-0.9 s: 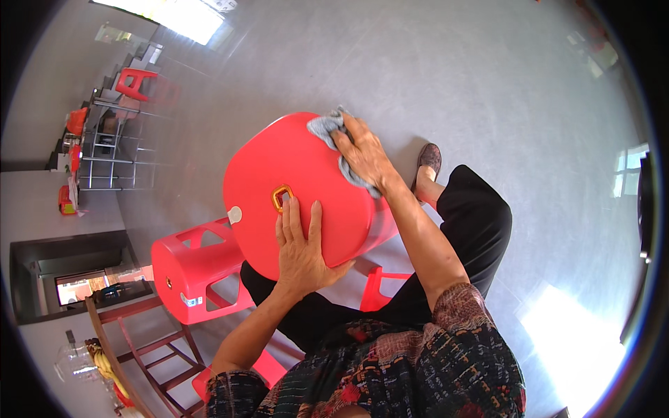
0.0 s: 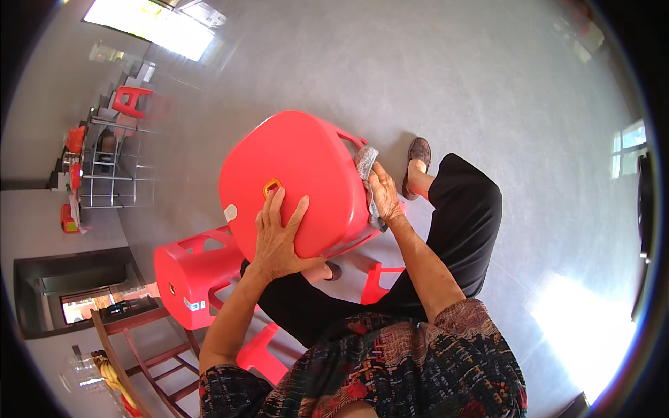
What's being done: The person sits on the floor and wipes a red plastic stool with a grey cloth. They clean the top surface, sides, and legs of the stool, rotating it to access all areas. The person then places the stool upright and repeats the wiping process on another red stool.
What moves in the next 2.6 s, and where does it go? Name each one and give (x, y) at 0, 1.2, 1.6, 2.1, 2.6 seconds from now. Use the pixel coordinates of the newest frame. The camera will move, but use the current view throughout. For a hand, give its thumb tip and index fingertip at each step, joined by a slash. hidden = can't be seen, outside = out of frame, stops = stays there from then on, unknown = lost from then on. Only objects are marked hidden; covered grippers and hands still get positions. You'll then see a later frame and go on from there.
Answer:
red plastic stool: (296, 188) (302, 171) (298, 174) (300, 169) (299, 157)
grey cloth: (368, 180) (385, 182) (344, 157) (377, 174) (351, 136)
left hand: (323, 258)/(306, 200) (324, 223)/(294, 171) (324, 215)/(292, 166) (324, 221)/(293, 170) (322, 223)/(294, 168)
right hand: (365, 174)/(365, 161) (386, 173)/(389, 169) (344, 159)/(348, 146) (379, 167)/(379, 160) (347, 137)/(345, 132)

